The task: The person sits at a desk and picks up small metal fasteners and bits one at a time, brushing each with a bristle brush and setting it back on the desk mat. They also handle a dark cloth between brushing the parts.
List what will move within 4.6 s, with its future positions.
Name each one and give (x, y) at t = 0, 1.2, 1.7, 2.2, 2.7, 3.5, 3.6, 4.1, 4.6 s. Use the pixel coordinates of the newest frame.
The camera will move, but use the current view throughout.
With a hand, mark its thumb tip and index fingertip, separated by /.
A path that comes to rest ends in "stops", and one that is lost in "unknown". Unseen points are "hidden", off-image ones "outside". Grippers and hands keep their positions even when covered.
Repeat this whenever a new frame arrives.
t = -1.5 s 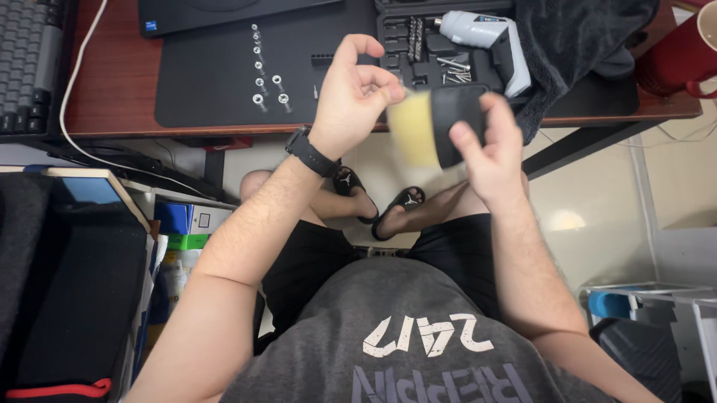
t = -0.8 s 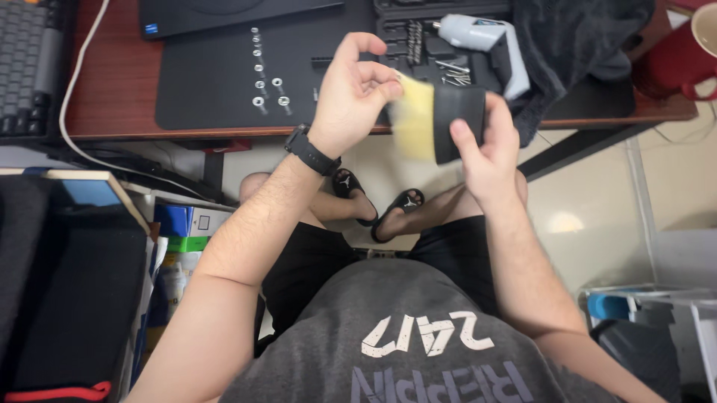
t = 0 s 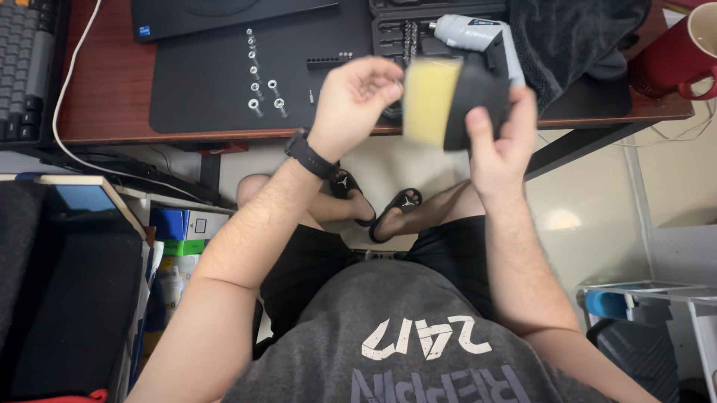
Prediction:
black brush with yellow bristles: (454, 103) (458, 57) (446, 67) stops
dark fleece cloth: (571, 40) (571, 40) (589, 47) (608, 43) (607, 42) (593, 45) (594, 43) (600, 41) (586, 40)
small metal screwdriver bit: (402, 82) hidden (555, 91) (573, 93) (573, 93) (572, 92) (574, 90) hidden hidden
left hand: (400, 87)/(400, 68) (419, 72)/(421, 65) (545, 95)/(552, 82) (562, 94)/(563, 92) (553, 95)/(563, 92) (563, 100)/(579, 77) (565, 97)/(585, 77) (573, 87)/(554, 91) (556, 81)/(549, 81)
right hand: (473, 109)/(492, 86) (496, 57)/(530, 50) (573, 101)/(567, 92) (587, 91)/(580, 90) (570, 90)/(569, 83) (576, 93)/(569, 88) (579, 94)/(571, 90) (569, 98)/(564, 89) (548, 98)/(550, 92)

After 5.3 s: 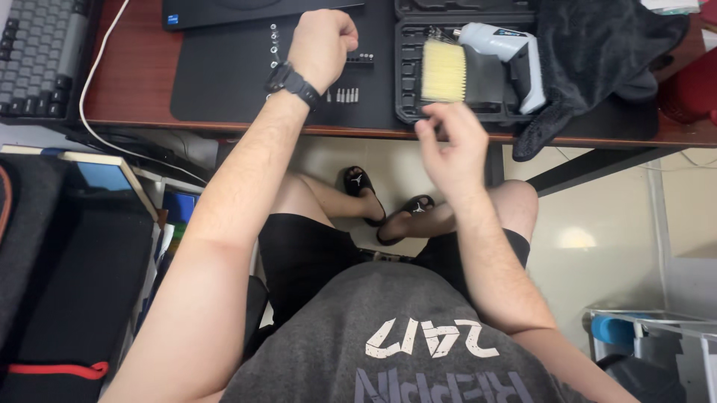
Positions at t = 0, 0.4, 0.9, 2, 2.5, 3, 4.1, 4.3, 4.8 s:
black brush with yellow bristles: (464, 74) (464, 74) (464, 74) (464, 74) (468, 72) (458, 65) (429, 116) (424, 126) (448, 98)
small metal screwdriver bit: (356, 95) (356, 95) (356, 95) (356, 95) (362, 90) hidden (386, 97) hidden hidden
left hand: (353, 41)/(351, 38) (338, 41)/(350, 30) (351, 49)/(358, 31) (342, 60)/(354, 36) (365, 98)/(360, 89) (360, 99)/(362, 93) (378, 97)/(359, 68) (383, 99)/(363, 70) (384, 97)/(365, 66)
right hand: (424, 124)/(428, 111) (414, 126)/(418, 115) (416, 126)/(419, 116) (481, 95)/(487, 91) (478, 65)/(516, 72) (453, 60)/(500, 54) (449, 115)/(462, 92) (441, 126)/(456, 102) (461, 114)/(482, 89)

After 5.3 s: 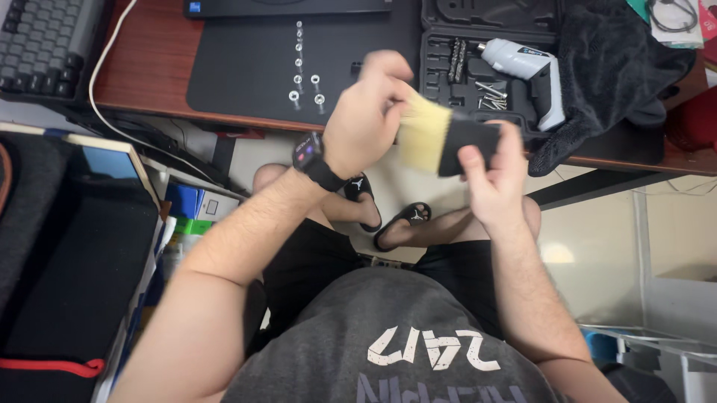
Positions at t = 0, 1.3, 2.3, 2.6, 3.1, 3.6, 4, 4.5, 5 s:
black brush with yellow bristles: (447, 140) (460, 119) (430, 145) (430, 147) (449, 128) (433, 138) (453, 122) (451, 131) (438, 144)
left hand: (406, 107)/(410, 80) (391, 113)/(370, 77) (393, 111)/(374, 78) (391, 109)/(370, 77) (392, 110)/(370, 77) (390, 110)/(370, 77) (393, 113)/(374, 81) stops
right hand: (469, 144)/(489, 121) (471, 139)/(488, 118) (452, 148)/(465, 127) (452, 145)/(468, 123) (463, 145)/(478, 129) (455, 144)/(472, 121) (461, 143)/(477, 127) (472, 141)/(493, 116) (461, 145)/(476, 121)

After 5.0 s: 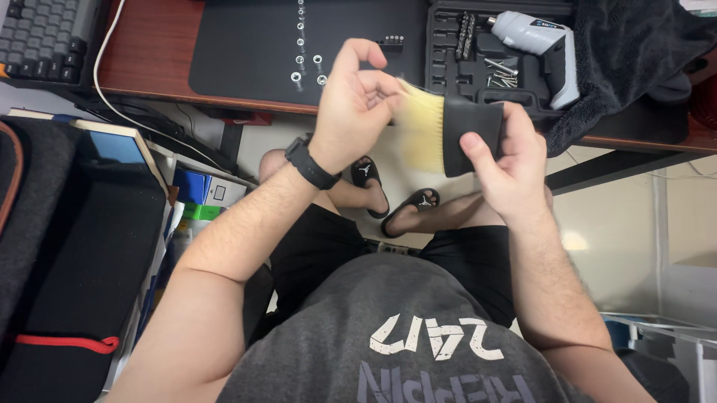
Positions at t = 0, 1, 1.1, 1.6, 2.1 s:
black brush with yellow bristles: (447, 132) (440, 135) (453, 120) (458, 109) (456, 111)
left hand: (403, 100)/(385, 67) (397, 87)/(376, 55) (397, 87)/(376, 56) (405, 91)/(385, 61) (408, 86)/(387, 54)

